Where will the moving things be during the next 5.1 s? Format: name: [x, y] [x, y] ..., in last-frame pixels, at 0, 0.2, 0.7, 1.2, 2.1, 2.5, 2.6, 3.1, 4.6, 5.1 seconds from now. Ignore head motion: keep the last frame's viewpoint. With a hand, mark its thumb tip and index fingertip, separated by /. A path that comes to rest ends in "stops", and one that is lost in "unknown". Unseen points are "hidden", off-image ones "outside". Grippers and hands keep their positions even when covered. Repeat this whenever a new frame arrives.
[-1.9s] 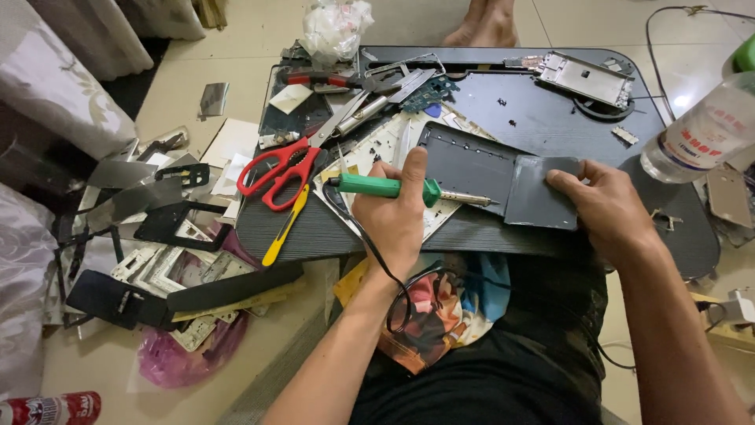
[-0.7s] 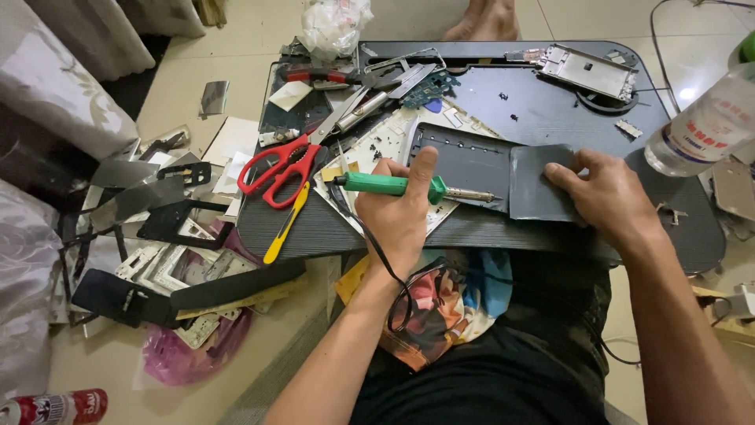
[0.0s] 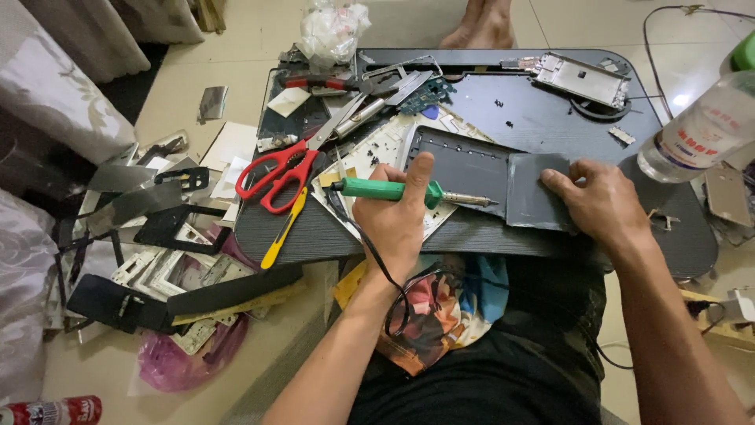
left hand: [427, 163]/[411, 199] [428, 164]/[411, 199] [439, 168]/[422, 199] [431, 165]/[416, 196] [442, 170]/[424, 199] stops

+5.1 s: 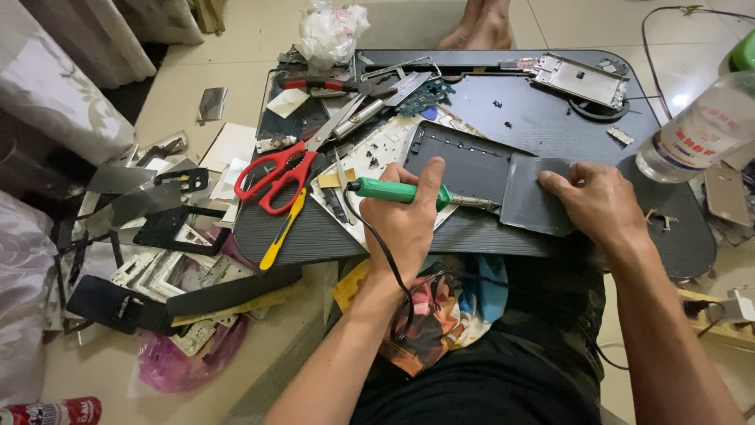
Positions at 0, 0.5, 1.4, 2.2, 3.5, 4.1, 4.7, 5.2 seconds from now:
green-handled soldering iron: [413, 194] [415, 193] [411, 192] [397, 190] [408, 190] [422, 194] stops
left hand: [439, 167]/[421, 201] [438, 166]/[423, 200] [437, 164]/[421, 200] [418, 160]/[407, 195] [436, 165]/[420, 197] [457, 175]/[433, 199] stops
right hand: [544, 176]/[560, 196] [546, 176]/[561, 193] [543, 177]/[558, 198] [571, 176]/[570, 198] [560, 175]/[567, 195] [554, 175]/[566, 199] stops

